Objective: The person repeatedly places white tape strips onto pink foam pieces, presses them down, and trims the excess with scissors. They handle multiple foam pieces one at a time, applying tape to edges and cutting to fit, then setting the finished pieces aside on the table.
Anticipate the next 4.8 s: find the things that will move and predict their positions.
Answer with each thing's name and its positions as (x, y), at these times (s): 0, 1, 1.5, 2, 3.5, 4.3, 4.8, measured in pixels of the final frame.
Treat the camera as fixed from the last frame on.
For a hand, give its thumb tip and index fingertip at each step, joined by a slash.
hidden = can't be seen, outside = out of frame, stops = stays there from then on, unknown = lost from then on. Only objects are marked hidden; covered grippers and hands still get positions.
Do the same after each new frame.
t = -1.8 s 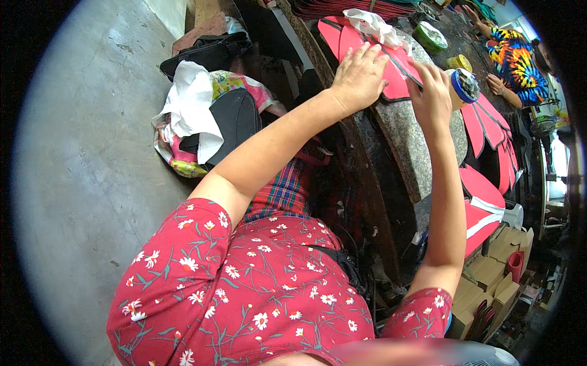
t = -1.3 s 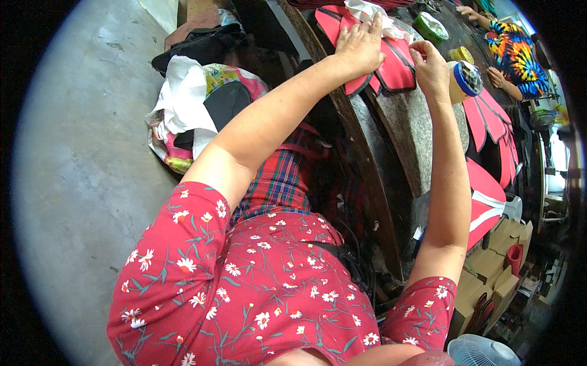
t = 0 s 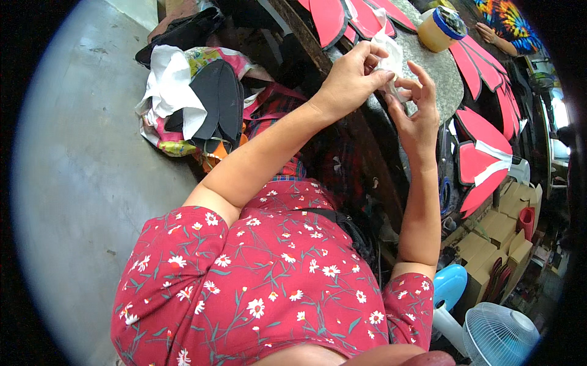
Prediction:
white tape strip: (388, 57) (388, 85) (372, 58) (404, 93) (399, 101) (421, 93) (423, 102)
left hand: (394, 75)/(389, 56) (373, 72)/(375, 72) (317, 38)/(330, 40) (383, 96)/(369, 87) (395, 64)/(397, 72) (425, 79)/(426, 69) (411, 75)/(414, 68)
right hand: (393, 93)/(412, 63) (412, 98)/(426, 65) (468, 108)/(477, 93) (449, 106)/(451, 88) (434, 101)/(437, 98) (425, 100)/(447, 68) (450, 96)/(458, 79)

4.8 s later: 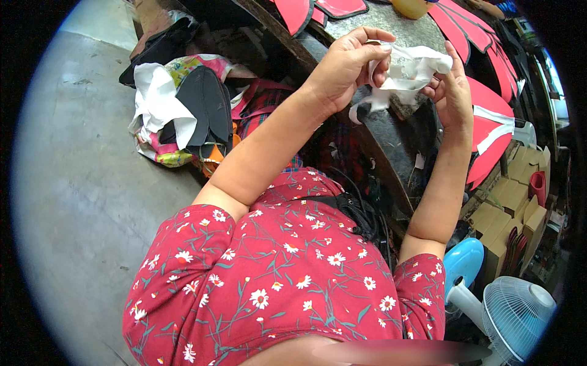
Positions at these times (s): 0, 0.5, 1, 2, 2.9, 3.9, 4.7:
white tape strip: (408, 71) (376, 75) (403, 51) (432, 81) (424, 75) (397, 63) (297, 25)
left hand: (387, 45)/(391, 38) (363, 24)/(360, 21) (343, 35)/(346, 35) (427, 95)/(416, 95) (417, 81)/(410, 99) (396, 70)/(385, 62) (271, 17)/(280, 19)
right hand: (437, 62)/(443, 42) (393, 85)/(390, 43) (481, 76)/(496, 78) (475, 70)/(490, 74) (463, 61)/(480, 55) (406, 65)/(422, 46) (487, 78)/(502, 83)

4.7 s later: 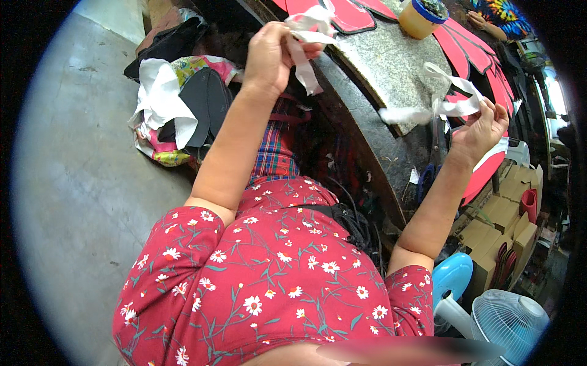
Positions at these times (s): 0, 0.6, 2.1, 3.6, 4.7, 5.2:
white tape strip: (307, 37) (361, 76) (368, 98) (379, 82) (424, 102) (436, 114)
white tape strip: (454, 103) (471, 70) (469, 84) stops
left hand: (283, 26)/(292, 29) (351, 66)/(358, 62) (354, 84)/(367, 75) (343, 79)/(338, 88) (338, 45)/(328, 61) (336, 5)/outside
right hand: (484, 99)/(498, 104) (496, 81)/(500, 75) (484, 85)/(490, 72) (422, 82)/(419, 93) (429, 91)/(428, 90) (472, 112)/(470, 106)

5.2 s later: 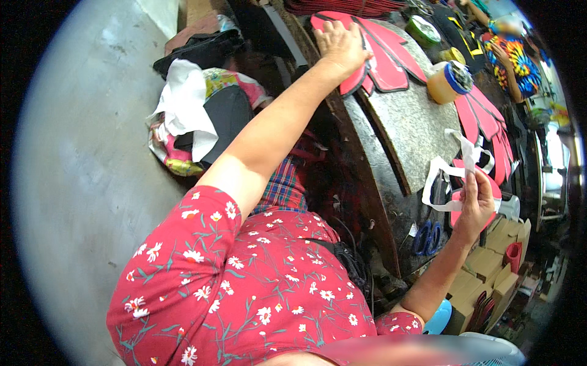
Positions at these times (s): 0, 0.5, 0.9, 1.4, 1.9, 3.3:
white tape strip: (438, 174) (461, 232) (457, 238) (466, 249) (421, 151) (429, 150)
pink foam piece with black edges: (376, 59) (375, 58) (391, 46) (417, 138) (404, 138) (412, 128)
left hand: (370, 55)/(350, 29) (359, 44)/(338, 11) (375, 15)/outside (452, 113)/(469, 122) (386, 137)/(402, 126) (410, 172)/(411, 150)
right hand: (470, 176)/(470, 169) (517, 237)/(520, 231) (517, 241)/(520, 235) (520, 260)/(522, 255) (437, 159)/(431, 159) (440, 150)/(445, 160)

